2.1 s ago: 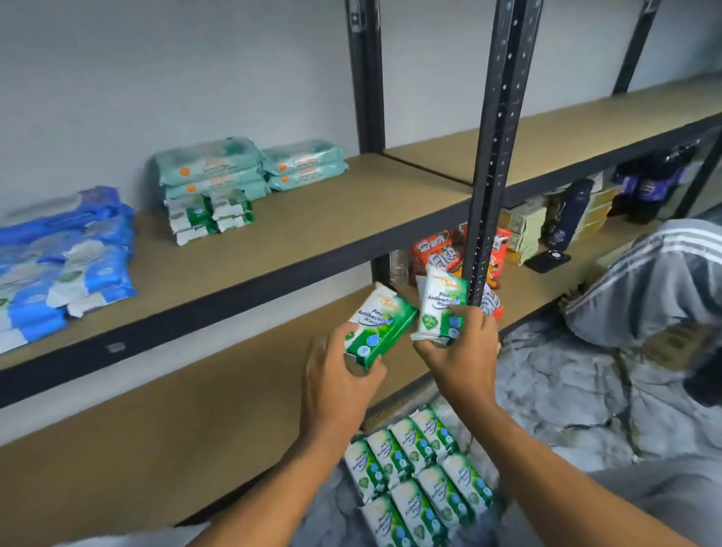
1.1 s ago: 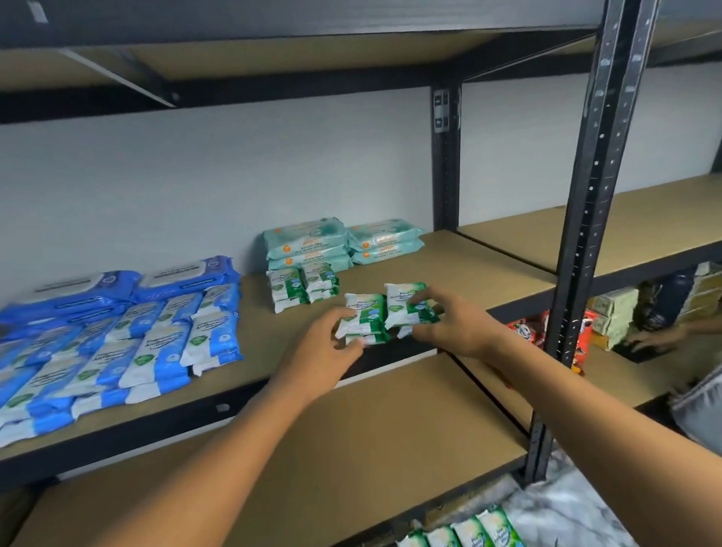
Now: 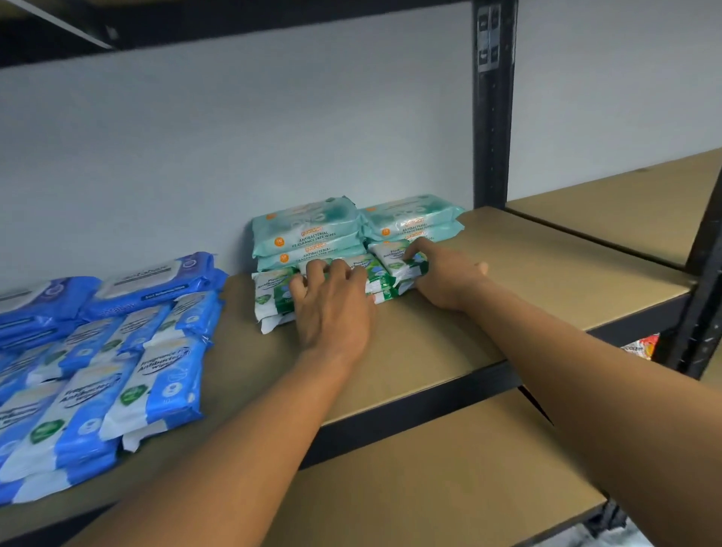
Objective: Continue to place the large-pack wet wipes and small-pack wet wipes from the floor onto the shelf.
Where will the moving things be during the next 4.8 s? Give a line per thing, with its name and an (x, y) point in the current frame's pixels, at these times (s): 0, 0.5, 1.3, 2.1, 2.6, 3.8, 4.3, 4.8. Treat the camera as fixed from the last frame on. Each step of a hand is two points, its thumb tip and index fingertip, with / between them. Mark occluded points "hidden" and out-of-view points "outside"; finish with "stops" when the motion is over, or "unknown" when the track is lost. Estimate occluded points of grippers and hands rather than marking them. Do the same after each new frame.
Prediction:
small green wipes packs: outside outside outside outside outside outside outside (508, 404)
small green wipes packs: outside outside outside outside outside outside outside (675, 397)
left hand: (366, 291)/(359, 276) (365, 287)/(358, 271) outside/(503, 525) outside outside outside outside (557, 469)/(500, 356)
right hand: (422, 272)/(407, 256) (422, 272)/(402, 249) outside/(578, 515) outside outside outside outside (620, 454)/(693, 401)

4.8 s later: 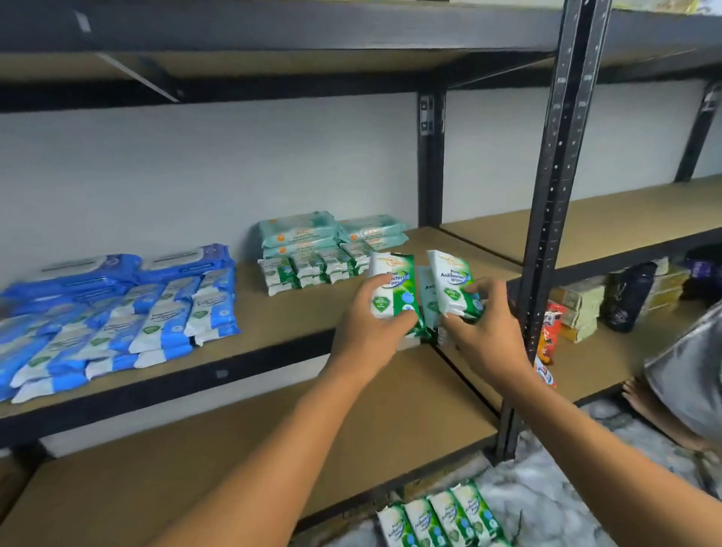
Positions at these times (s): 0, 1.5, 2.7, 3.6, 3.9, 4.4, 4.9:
small green wipes packs: (395, 288) (411, 257) (388, 251) stops
small green wipes packs: (452, 286) (431, 253) (413, 246) stops
left hand: (412, 314)/(397, 278) (420, 268)/(409, 251) (436, 299)/(426, 287) outside outside outside outside
right hand: (443, 319)/(467, 295) (438, 261)/(433, 243) (458, 296)/(449, 285) outside outside outside outside

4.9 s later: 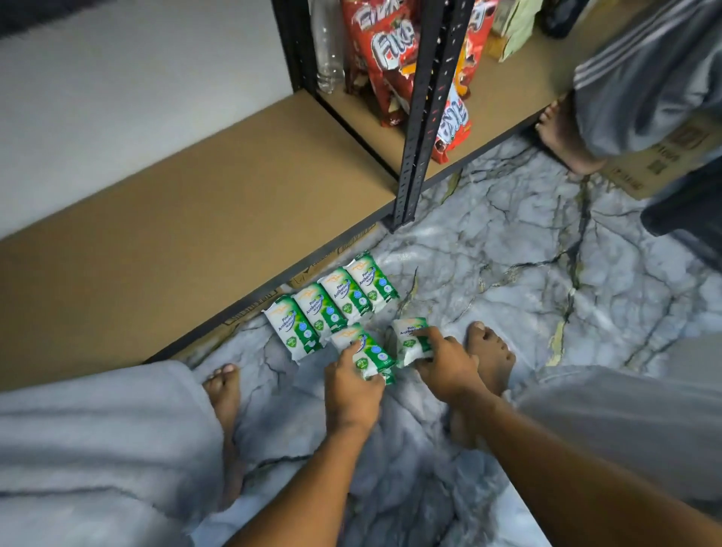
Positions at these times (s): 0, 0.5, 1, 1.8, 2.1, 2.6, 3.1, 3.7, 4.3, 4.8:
small green wipes packs: (364, 353) (210, 174) hidden outside outside outside outside outside stops
small green wipes packs: (413, 341) (381, 176) outside outside outside outside outside outside stops
left hand: (381, 379)/(365, 341) (277, 271)/(207, 130) unknown
right hand: (412, 361)/(416, 332) (372, 238)/(390, 162) unknown

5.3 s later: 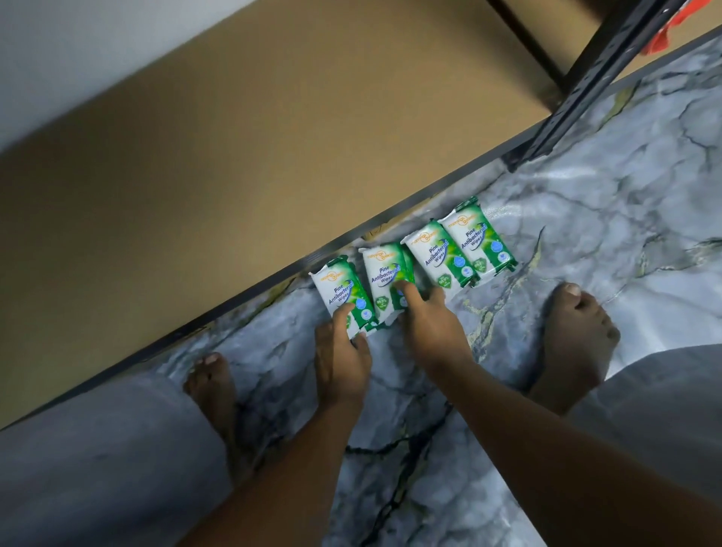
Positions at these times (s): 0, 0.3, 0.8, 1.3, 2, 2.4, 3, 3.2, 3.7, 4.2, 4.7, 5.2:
small green wipes packs: (343, 295) (337, 306) (306, 330) hidden hidden hidden hidden hidden hidden hidden hidden hidden
small green wipes packs: (388, 279) (389, 287) (428, 325) hidden hidden hidden hidden hidden hidden hidden hidden hidden
left hand: (359, 335)/(350, 304) (344, 347)/(342, 308) (309, 394)/(313, 337) unknown
right hand: (412, 316)/(398, 284) (393, 318)/(395, 290) (442, 341)/(440, 317) unknown

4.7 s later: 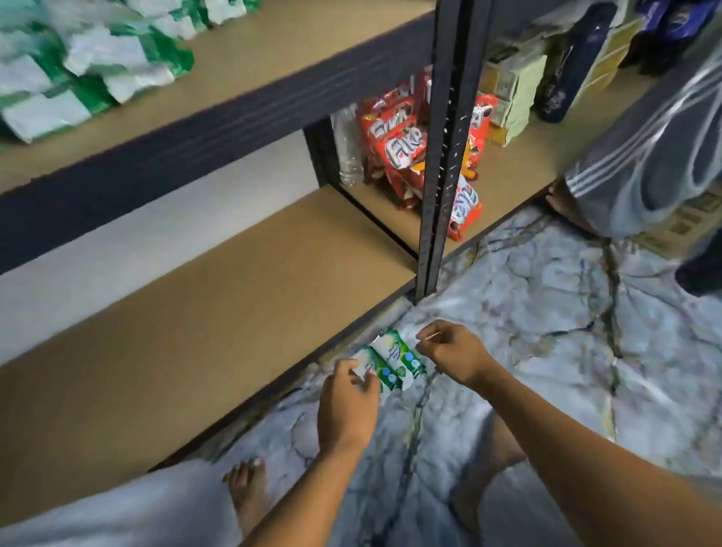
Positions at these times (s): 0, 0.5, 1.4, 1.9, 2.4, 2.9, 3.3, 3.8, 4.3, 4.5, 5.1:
small green wipes packs: (376, 369) (376, 369) (363, 350) (312, 195) outside (216, 24) (223, 22) (193, 11) (196, 16) (195, 7) (191, 23)
small green wipes packs: (399, 355) (399, 355) (412, 333) (417, 165) outside (299, 13) (298, 10) (263, 10) (258, 8) (257, 1) outside
left hand: (373, 369)/(363, 367) (398, 408)/(376, 375) (372, 379)/(367, 351) (326, 281)/(318, 197) outside (222, 17)/outside (245, 26)/outside (213, 13)/outside (210, 20)/outside outside outside
right hand: (419, 346)/(419, 346) (412, 393)/(398, 357) (413, 364)/(406, 330) (420, 239)/(417, 165) outside (317, 33)/outside (317, 39)/outside (287, 19)/outside (289, 21)/outside outside outside

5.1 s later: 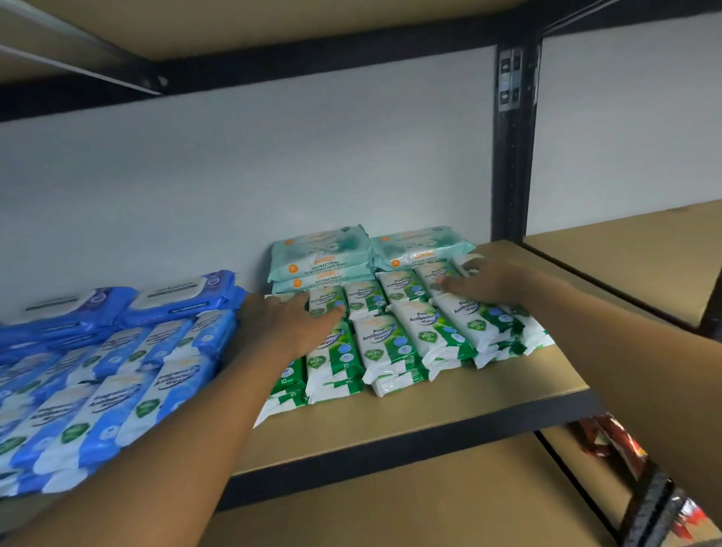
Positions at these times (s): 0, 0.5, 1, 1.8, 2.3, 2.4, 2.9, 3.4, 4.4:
left hand: (346, 298)/(307, 294) (341, 306)/(306, 298) (318, 312)/(291, 304) (295, 280)/(291, 248) (291, 276)/(282, 239) (280, 274)/(271, 245) (77, 388)/(78, 362) (16, 449)/(24, 403) outside
right hand: (432, 279)/(464, 272) (425, 279)/(458, 268) (393, 281)/(406, 267) (348, 270)/(335, 238) (353, 273)/(335, 234) (344, 269)/(332, 230) (120, 394)/(153, 351) (80, 451)/(142, 386) (29, 474)/(101, 398)

